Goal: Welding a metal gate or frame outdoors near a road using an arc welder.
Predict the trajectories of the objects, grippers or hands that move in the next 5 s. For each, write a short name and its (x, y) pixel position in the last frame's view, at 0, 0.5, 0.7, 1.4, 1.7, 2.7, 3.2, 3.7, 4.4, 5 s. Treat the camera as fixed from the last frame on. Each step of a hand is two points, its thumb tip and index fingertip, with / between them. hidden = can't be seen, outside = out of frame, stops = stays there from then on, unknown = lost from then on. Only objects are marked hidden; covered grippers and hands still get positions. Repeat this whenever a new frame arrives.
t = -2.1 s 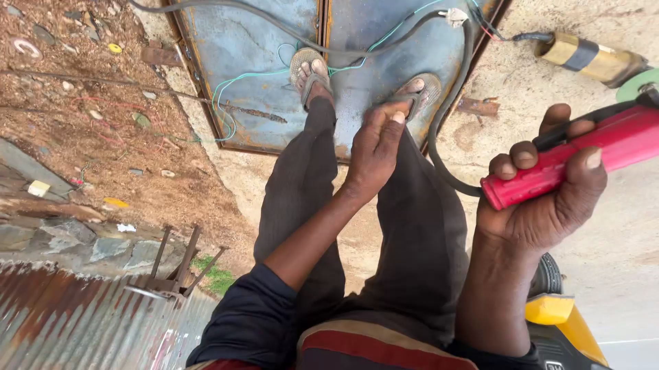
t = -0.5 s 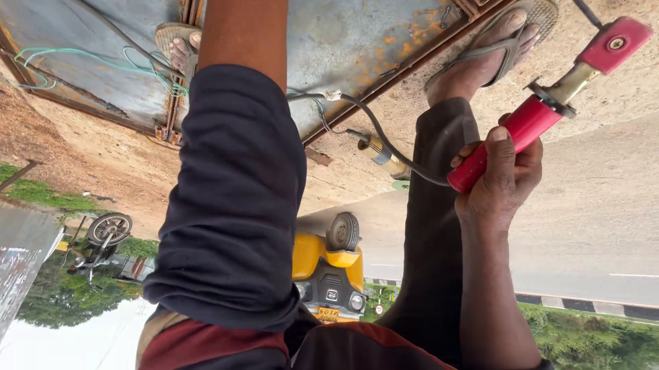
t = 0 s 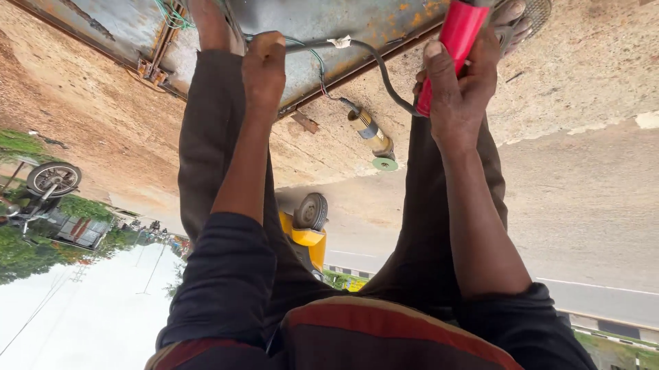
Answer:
red welding electrode holder: (460, 31) outside outside outside outside outside outside outside outside outside
left hand: (280, 43)/(281, 35) outside outside outside outside outside outside outside outside outside

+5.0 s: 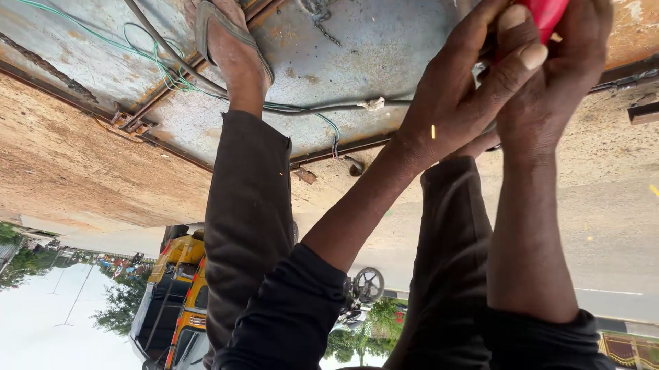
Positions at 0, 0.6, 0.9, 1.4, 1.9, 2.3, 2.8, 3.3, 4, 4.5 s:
red welding electrode holder: (546, 12) outside outside (541, 21) (584, 15) outside outside outside stops
left hand: (527, 58)/outside (523, 90)/(524, 44) (504, 21)/outside (524, 16)/outside (477, 50)/(481, 8) (531, 75)/(531, 34) (504, 19)/outside (501, 16)/outside (502, 14)/outside (502, 12)/outside
right hand: (515, 15)/(532, 1) (518, 24)/(533, 24) (490, 14)/outside outside outside/(529, 1) (509, 24)/(525, 13) (495, 19)/outside (504, 13)/outside (506, 4)/outside (502, 5)/outside

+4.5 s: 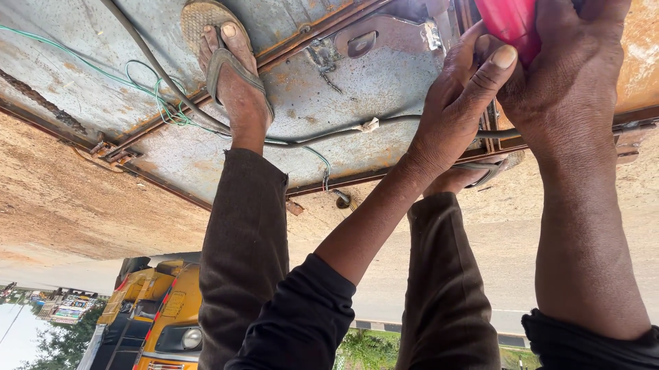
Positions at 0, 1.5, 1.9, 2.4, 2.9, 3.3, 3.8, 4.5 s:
red welding electrode holder: (509, 18) (512, 25) (515, 26) (517, 29) (513, 30) (529, 54) (480, 75) (487, 61)
left hand: (502, 59)/(495, 23) (504, 58)/(497, 25) (506, 62)/(497, 28) (506, 60)/(492, 27) (500, 63)/(495, 31) (506, 96)/(484, 44) (495, 102)/(457, 58) (498, 104)/(459, 55)
right hand: (497, 54)/outside (505, 51)/(536, 13) (504, 55)/(538, 12) (507, 58)/(535, 27) (505, 61)/(527, 34) (490, 65)/(510, 48) (465, 76)/(480, 65) (451, 79)/(467, 76)

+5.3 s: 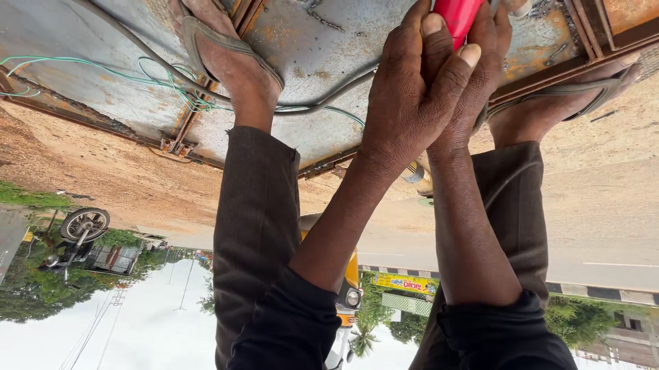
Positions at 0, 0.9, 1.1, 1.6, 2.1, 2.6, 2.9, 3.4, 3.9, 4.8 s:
red welding electrode holder: (457, 15) outside outside outside outside outside outside outside outside outside
left hand: (474, 57)/(423, 4) (483, 59)/outside (484, 58)/outside (484, 58)/outside (484, 56)/outside (482, 55)/outside (482, 54)/outside (483, 53)/outside (504, 45)/outside (511, 40)/outside
right hand: (437, 24)/(468, 1) (441, 31)/(468, 2) (440, 27)/(465, 10) (441, 29)/(468, 9) (438, 31)/(469, 6) (446, 31)/(479, 3) (438, 26)/(473, 7) (443, 24)/(469, 13) (461, 4)/outside (475, 4)/outside

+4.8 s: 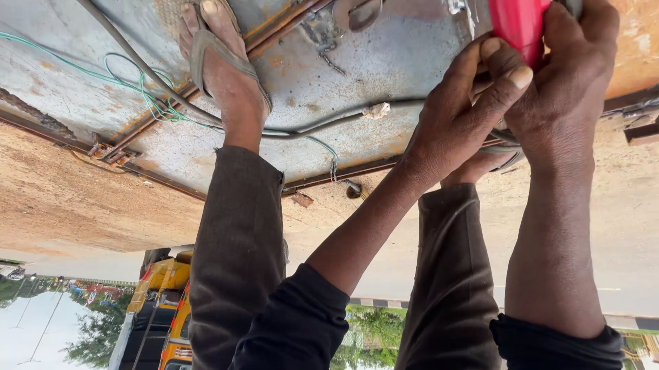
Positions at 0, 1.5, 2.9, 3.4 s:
red welding electrode holder: (518, 23) (513, 13) (513, 1) (510, 0)
left hand: (523, 87)/(506, 45) (521, 71)/(503, 49) (520, 73)/(502, 46) (518, 67)/(501, 38)
right hand: (493, 58)/(529, 31) (496, 60)/(526, 23) (489, 44)/(529, 11) (488, 48)/(524, 10)

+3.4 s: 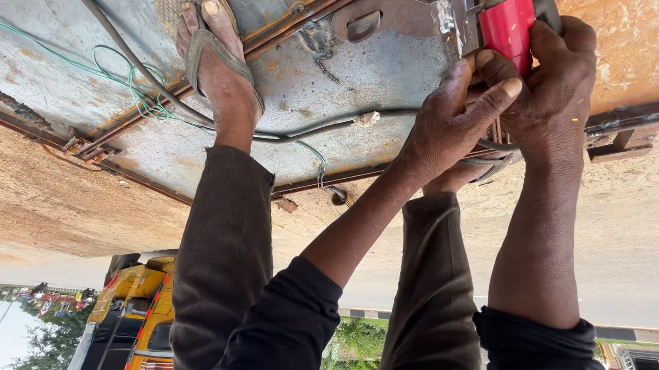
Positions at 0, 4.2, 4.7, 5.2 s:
red welding electrode holder: (508, 26) hidden (533, 280) (572, 359)
thin grey welding rod: hidden hidden (619, 245) (591, 304)

